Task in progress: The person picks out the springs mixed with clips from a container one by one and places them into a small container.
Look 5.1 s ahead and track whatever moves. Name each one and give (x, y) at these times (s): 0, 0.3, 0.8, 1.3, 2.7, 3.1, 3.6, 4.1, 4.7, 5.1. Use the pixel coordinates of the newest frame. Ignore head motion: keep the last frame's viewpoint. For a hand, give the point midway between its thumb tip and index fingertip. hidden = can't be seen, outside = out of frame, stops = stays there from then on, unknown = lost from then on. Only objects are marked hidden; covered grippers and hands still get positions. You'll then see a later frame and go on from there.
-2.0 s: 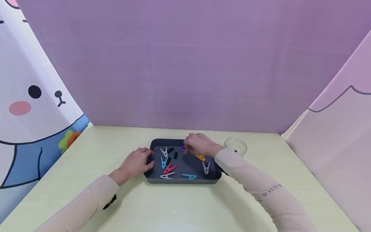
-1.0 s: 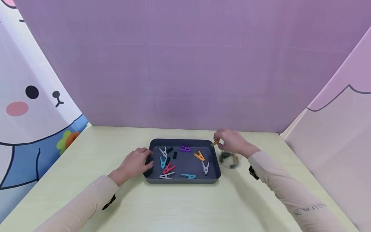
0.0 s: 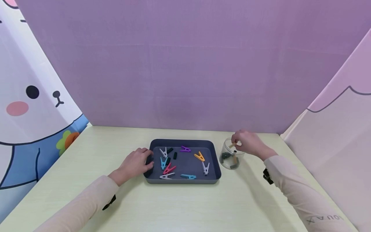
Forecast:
short yellow spring: (233, 145) (232, 149) (231, 160) (231, 160) hidden hidden hidden hidden hidden hidden
right hand: (234, 145) (233, 148) (234, 149) (232, 146) (206, 151) (197, 154) (184, 154) (175, 154) stops

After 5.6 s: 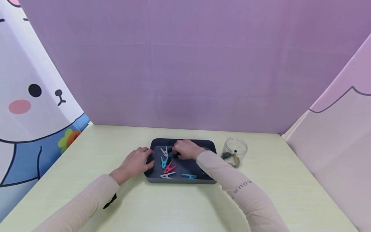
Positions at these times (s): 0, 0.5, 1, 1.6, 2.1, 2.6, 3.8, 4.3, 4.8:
short black spring: (175, 155) (177, 154) (185, 150) (202, 145) (217, 143) (227, 141) (234, 147) hidden hidden
right hand: (177, 156) (178, 155) (185, 151) (204, 147) (217, 145) (228, 143) (234, 148) (233, 148) (230, 144)

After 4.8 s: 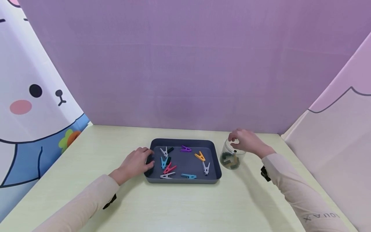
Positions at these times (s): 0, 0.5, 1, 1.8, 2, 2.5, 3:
right hand: (230, 144) (217, 142) (201, 149) (182, 156) (178, 157) (171, 158) unknown

